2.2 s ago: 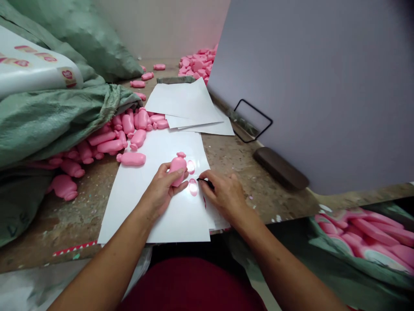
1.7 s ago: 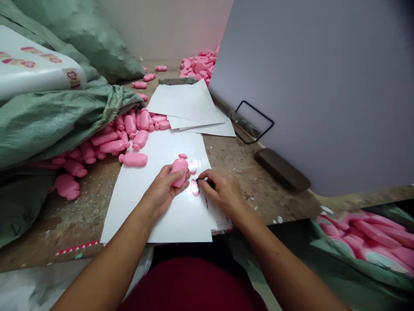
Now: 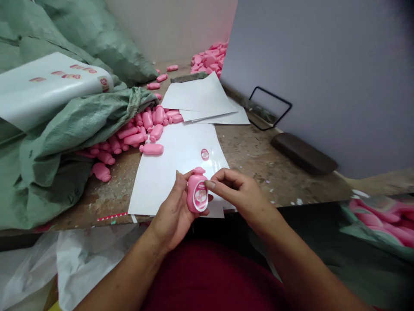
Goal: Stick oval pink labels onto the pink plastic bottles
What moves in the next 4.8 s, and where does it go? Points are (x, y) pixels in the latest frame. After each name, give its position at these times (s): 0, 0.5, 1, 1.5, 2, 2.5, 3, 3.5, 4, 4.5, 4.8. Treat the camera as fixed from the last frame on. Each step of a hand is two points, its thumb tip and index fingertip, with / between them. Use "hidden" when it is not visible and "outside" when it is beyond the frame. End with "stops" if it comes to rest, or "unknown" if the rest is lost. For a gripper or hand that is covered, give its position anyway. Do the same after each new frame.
pink plastic bottle: (197, 191) (196, 192) (198, 193) (193, 192) (195, 201) (189, 199) (142, 223) hidden hidden hidden hidden
pink plastic bottle: (153, 149) (153, 149) (153, 149) (153, 149) (153, 149) (153, 149) (153, 149) (153, 149) (156, 142) (193, 155) (193, 156)
black craft knife: (212, 183) (212, 183) (222, 187) (220, 179) (215, 187) (216, 189) (218, 180) (220, 165) (193, 202) (231, 160) (220, 161)
white label backing sheet: (177, 167) (177, 167) (177, 167) (177, 167) (177, 167) (177, 167) (177, 167) (181, 172) (180, 171) (181, 179) (181, 179)
oval pink label: (201, 197) (201, 197) (200, 199) (194, 194) (195, 200) (187, 201) (138, 227) hidden hidden hidden hidden
left hand: (182, 167)/(202, 172) (183, 168)/(202, 172) (198, 176)/(201, 175) (211, 214)/(200, 176) (205, 196)/(202, 183) (207, 201)/(197, 185) (152, 206)/(155, 214) (139, 170)/(143, 164) (162, 152)/(167, 147) (205, 153)/(199, 150) (205, 154)/(199, 150)
right hand: (204, 183)/(212, 191) (203, 183)/(213, 191) (204, 183)/(210, 189) (217, 178)/(222, 186) (215, 185)/(215, 194) (216, 187)/(216, 196) (219, 178)/(218, 186) (220, 164)/(217, 169) (189, 201)/(189, 204) (224, 160)/(219, 161) (216, 160)/(212, 162)

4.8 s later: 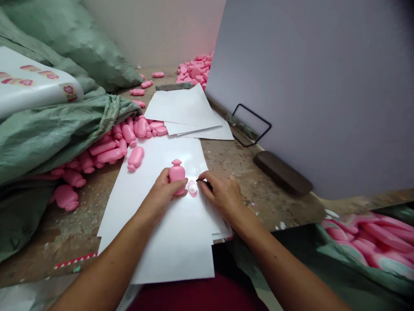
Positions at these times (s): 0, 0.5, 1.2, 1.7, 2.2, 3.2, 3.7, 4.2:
pink plastic bottle: (177, 178) (180, 174) (176, 172) (177, 173) (174, 172) (196, 234) (197, 249) (197, 247)
black craft knife: (206, 181) (204, 182) (207, 180) (203, 181) (206, 181) (245, 240) (233, 250) (229, 242)
left hand: (189, 178)/(183, 172) (190, 175)/(185, 170) (184, 172)/(182, 167) (185, 172)/(183, 167) (180, 170)/(180, 167) (196, 213)/(203, 212) (179, 217)/(204, 219) (181, 217)/(204, 216)
right hand: (201, 181)/(198, 183) (201, 180)/(199, 182) (201, 180)/(199, 181) (199, 180)/(197, 181) (198, 183)/(195, 179) (221, 246)/(219, 235) (212, 252)/(214, 228) (209, 246)/(212, 222)

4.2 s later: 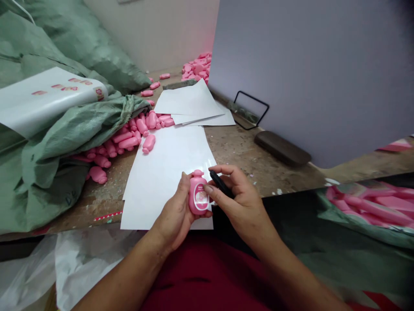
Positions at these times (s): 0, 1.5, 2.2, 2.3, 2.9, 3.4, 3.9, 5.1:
pink plastic bottle: (198, 194) (197, 195) (201, 194) (200, 197) (154, 212) hidden hidden hidden
pink plastic bottle: (149, 143) (149, 143) (149, 143) (149, 143) (149, 143) (149, 143) (150, 144) (139, 163)
black craft knife: (221, 184) (217, 184) (221, 180) (221, 179) (230, 188) (224, 215) (244, 195) hidden
oval pink label: (201, 198) (200, 196) (202, 197) (201, 200) (152, 215) hidden hidden hidden
left hand: (184, 169)/(203, 174) (188, 175)/(201, 176) (219, 209)/(209, 179) (219, 219)/(208, 179) (158, 207)/(162, 195) (121, 203)/(123, 200) (156, 147)/(153, 143) (138, 165)/(138, 162)
right hand: (205, 186)/(208, 174) (203, 185)/(205, 175) (202, 185)/(212, 183) (202, 184)/(210, 184) (216, 188)/(220, 192) (210, 216)/(210, 222) (221, 195)/(223, 197) unknown

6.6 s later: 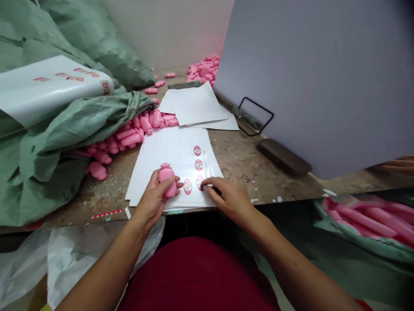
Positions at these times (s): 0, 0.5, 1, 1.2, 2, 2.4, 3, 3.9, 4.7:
pink plastic bottle: (168, 181) (176, 176) (176, 175) (174, 176) (174, 174) (174, 175) (171, 174) (170, 174) (186, 189)
black craft knife: (210, 186) (202, 181) (201, 180) (201, 177) (201, 180) (200, 179) (202, 179) (206, 174) (203, 178)
left hand: (176, 175)/(169, 169) (180, 171)/(177, 165) (180, 171)/(178, 166) (178, 170)/(176, 166) (178, 170)/(176, 165) (178, 170)/(176, 165) (171, 169)/(172, 164) (172, 169)/(171, 165) (175, 167)/(192, 172)
right hand: (205, 186)/(200, 185) (199, 180)/(198, 183) (196, 178)/(195, 181) (196, 177)/(195, 179) (196, 178)/(196, 181) (196, 178)/(196, 181) (196, 178)/(197, 180) (194, 173)/(203, 180) (191, 178)/(201, 188)

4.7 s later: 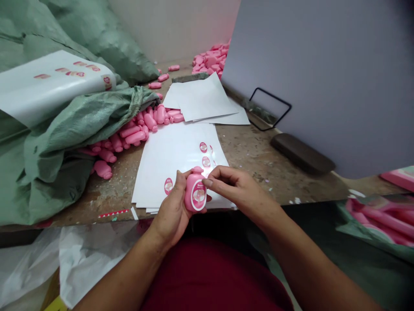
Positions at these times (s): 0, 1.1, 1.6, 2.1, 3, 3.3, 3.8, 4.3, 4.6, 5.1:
pink plastic bottle: (195, 191) (193, 191) (119, 230) hidden hidden hidden hidden hidden hidden hidden
pink plastic bottle: (103, 169) (103, 169) (103, 169) (106, 167) (166, 170) (167, 170) (166, 170) (180, 184) (183, 189) (184, 189)
black craft knife: (213, 180) (221, 183) (226, 180) (219, 171) (194, 178) (194, 178) (192, 179) (198, 177) (200, 181) (200, 181)
oval pink label: hidden hidden (182, 186) (182, 186) (182, 186) (182, 186) (183, 186) (185, 190) (186, 194) (185, 194)
left hand: (182, 167)/(201, 172) (211, 207)/(197, 175) (126, 238)/(133, 206) (109, 170)/(114, 166) (170, 165)/(167, 162) (170, 165)/(167, 163) (169, 165)/(166, 161) (172, 164)/(186, 167) (169, 165)/(191, 172) (172, 167)/(192, 172)
right hand: (200, 179)/(211, 190) (204, 181)/(207, 176) (207, 180)/(213, 175) (214, 175)/(211, 175) (190, 178)/(192, 180) (189, 177)/(190, 179) (187, 179)/(192, 181) (189, 178)/(194, 183) (189, 183)/(198, 187) (190, 182)/(199, 188)

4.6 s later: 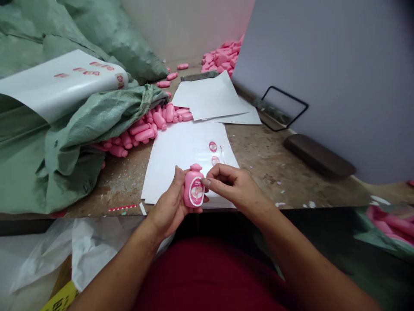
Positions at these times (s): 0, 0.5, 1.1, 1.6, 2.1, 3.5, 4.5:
pink plastic bottle: (193, 187) (194, 187) (192, 189) (98, 251) hidden hidden hidden
pink plastic bottle: (118, 150) (118, 150) (118, 150) (118, 150) hidden (180, 168) (192, 184)
black craft knife: (211, 180) (211, 180) (221, 180) (214, 180) (202, 185) (209, 176) (209, 176)
oval pink label: (175, 184) (175, 184) (175, 184) (175, 184) (175, 184) (175, 184) (196, 187)
left hand: (181, 162)/(201, 170) (184, 165)/(202, 170) (209, 204)/(200, 174) (112, 179)/(118, 164) unknown
right hand: (200, 181)/(208, 186) (201, 180)/(209, 187) (208, 178)/(214, 183) (201, 180)/(207, 185) (193, 185)/(197, 189) (203, 175)/(205, 177) (199, 175)/(206, 183)

